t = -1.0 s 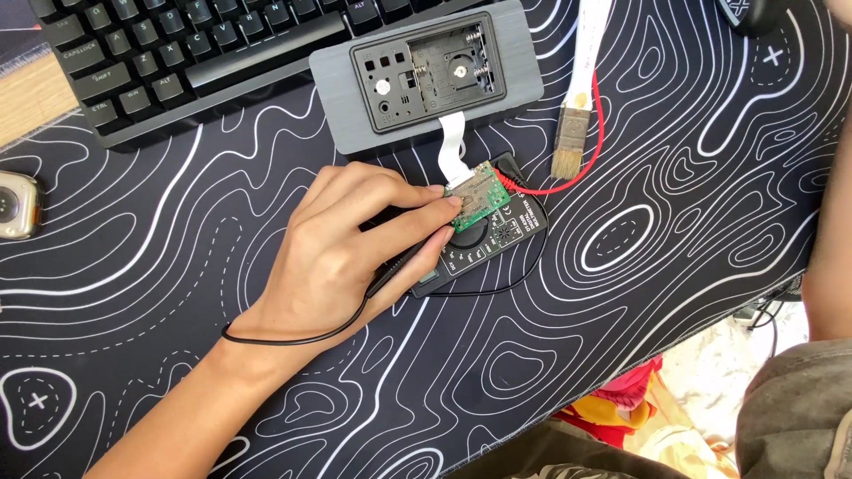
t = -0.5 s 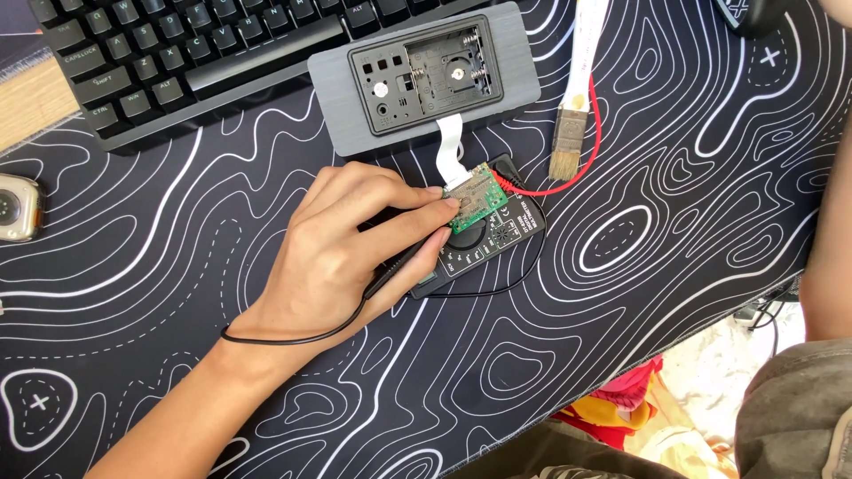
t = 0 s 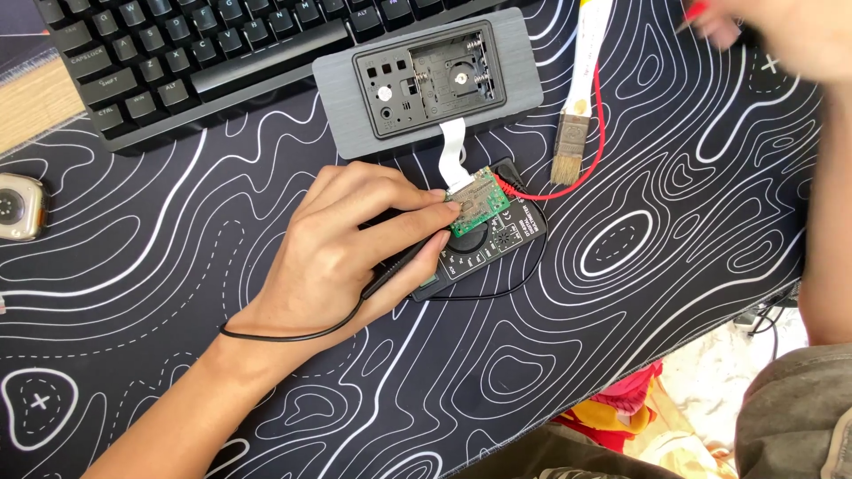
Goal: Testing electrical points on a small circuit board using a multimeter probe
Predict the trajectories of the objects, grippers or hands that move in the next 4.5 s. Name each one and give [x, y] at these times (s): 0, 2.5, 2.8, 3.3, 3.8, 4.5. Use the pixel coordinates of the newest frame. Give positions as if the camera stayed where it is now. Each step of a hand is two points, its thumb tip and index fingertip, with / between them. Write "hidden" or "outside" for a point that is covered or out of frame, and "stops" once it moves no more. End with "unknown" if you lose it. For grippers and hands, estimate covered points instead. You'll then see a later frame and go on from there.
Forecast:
red multimeter probe: hidden [673, 68] [572, 166] [560, 167] [563, 169] [567, 165]
black multimeter probe: [394, 267] [406, 280] [407, 278] [412, 274] [407, 274] [414, 272]

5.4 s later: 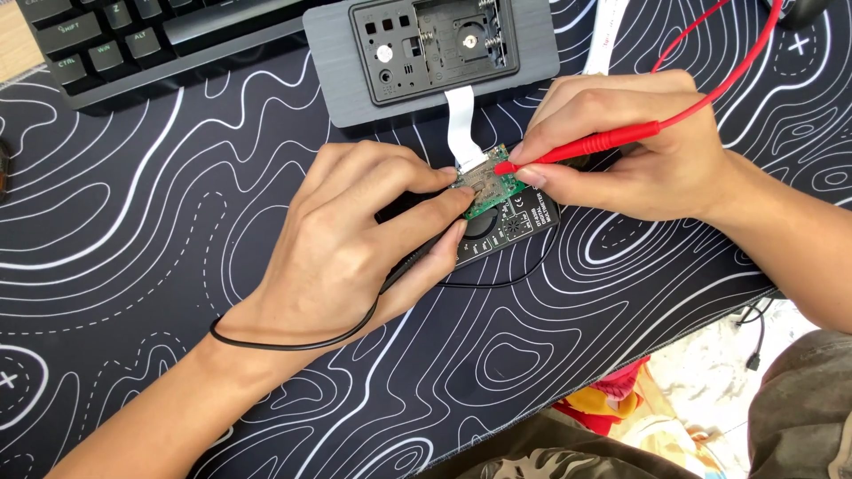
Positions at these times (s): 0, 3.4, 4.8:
red multimeter probe: [582, 146] [588, 29] [579, 132]
right hand: [520, 180]/[520, 154] [568, 48]/[556, 91] [540, 111]/[541, 137]

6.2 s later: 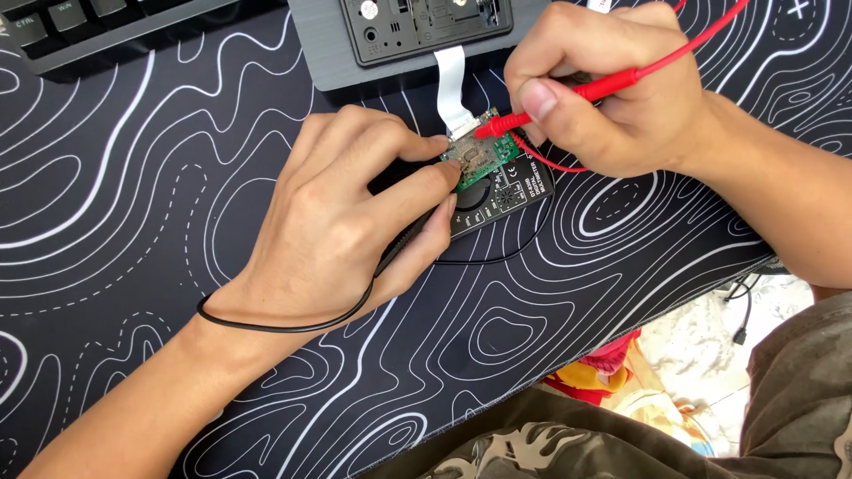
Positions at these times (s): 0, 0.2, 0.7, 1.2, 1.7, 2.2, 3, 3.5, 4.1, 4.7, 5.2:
red multimeter probe: [559, 102] [563, 103] [570, 108] [569, 112] [567, 111] [567, 111] [555, 130] [572, 113] [610, 92] [537, 94] [526, 100]
black multimeter probe: [403, 239] [401, 235] [398, 238] [395, 214] [385, 208] [383, 203] [386, 216] [386, 218] [394, 219] stops
left hand: [451, 193]/[449, 181] [455, 189]/[459, 166] [449, 188]/[446, 175] [444, 183]/[450, 165] [440, 175]/[452, 157] [440, 171]/[460, 154] [445, 177]/[458, 158] [440, 179]/[454, 157] [449, 177]/[460, 159] stops
right hand: [524, 80]/[526, 103] [527, 79]/[525, 106] [531, 92]/[532, 112] [527, 93]/[526, 116] [526, 92]/[524, 114] [525, 90]/[524, 114] [518, 111]/[516, 130] [537, 88]/[527, 116] [575, 64]/[572, 115] [542, 51]/[545, 110] [530, 45]/[537, 117]

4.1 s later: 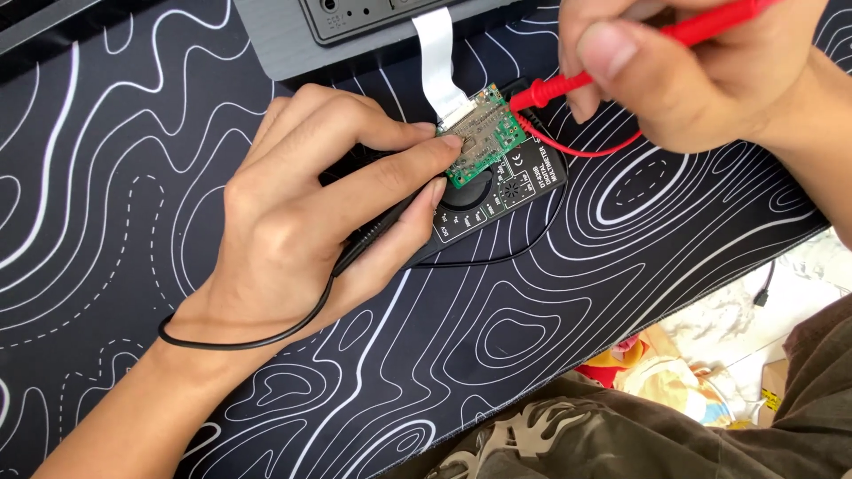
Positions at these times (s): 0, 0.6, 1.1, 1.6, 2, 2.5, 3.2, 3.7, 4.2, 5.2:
red multimeter probe: [639, 51] [544, 55] [531, 65] [603, 48] [606, 51] [613, 54] [611, 72] [594, 99] [582, 137] [635, 107]
black multimeter probe: [375, 232] [379, 227] [376, 229] [379, 222] [382, 231] [385, 230] [386, 219] [417, 208] [521, 110] [531, 97]
small green circuit board: [482, 136] [483, 136] [482, 135] [483, 133] [485, 137] [494, 135] [492, 130] [474, 132] [470, 136] [465, 142]
left hand: [439, 174]/[451, 152] [442, 170]/[453, 149] [442, 169]/[451, 146] [442, 164]/[451, 142] [444, 165]/[451, 139] [446, 171]/[456, 141] [448, 167]/[454, 138] [454, 155]/[445, 161] [483, 143]/[445, 149] [469, 182]/[445, 97]
right hand: [594, 15]/[590, 82] outside/[554, 74] outside/[545, 86] [558, 33]/[555, 85] [553, 34]/[555, 91] [561, 50]/[553, 74] [554, 56]/[552, 78] [513, 123]/[526, 107] [501, 197]/[558, 130] [511, 149]/[516, 98]

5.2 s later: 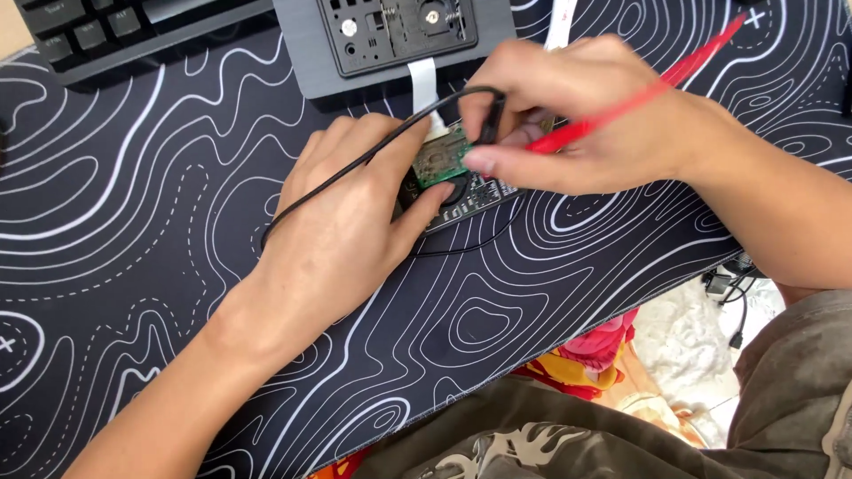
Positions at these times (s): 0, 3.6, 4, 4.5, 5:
red multimeter probe: [559, 137] [541, 118] [532, 119] [517, 147] [509, 139]
black multimeter probe: [489, 126] [507, 98] [494, 97] [473, 126] [422, 134]
small green circuit board: [442, 157] [446, 141] [436, 137] [436, 152] [439, 147]
right hand: [474, 163]/[478, 127] [461, 136]/[465, 116] [456, 134]/[454, 111] [441, 151]/[444, 124] [445, 151]/[443, 123]

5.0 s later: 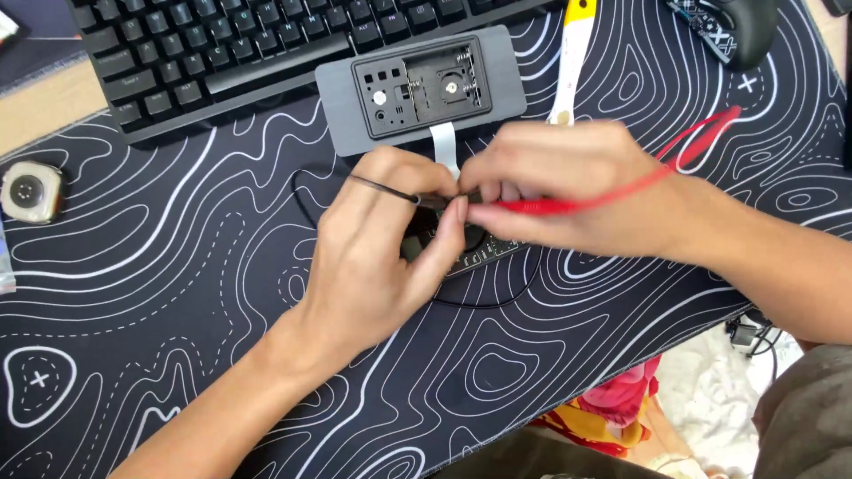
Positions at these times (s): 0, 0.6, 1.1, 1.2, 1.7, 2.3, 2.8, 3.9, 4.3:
red multimeter probe: [526, 206] [542, 172] [514, 192] [516, 193] [522, 185] [560, 161] [570, 168] [566, 166] [559, 167]
black multimeter probe: [449, 202] [403, 229] [406, 231] [405, 231] [406, 229] [405, 227] [408, 231] [428, 259] [417, 258]
left hand: [461, 201]/[444, 198] [436, 225]/[436, 211] [437, 231]/[434, 214] [436, 231]/[434, 214] [437, 226]/[436, 210] [435, 223]/[436, 211] [440, 225]/[440, 214] [459, 239]/[456, 226] [449, 235]/[445, 232]
right hand: [467, 215]/[466, 192] [482, 209]/[485, 188] [477, 244]/[467, 186] [477, 236]/[468, 185] [480, 226]/[472, 180] [524, 168]/[510, 133] [520, 183]/[514, 179] [504, 183]/[513, 184] [503, 184]/[506, 183]

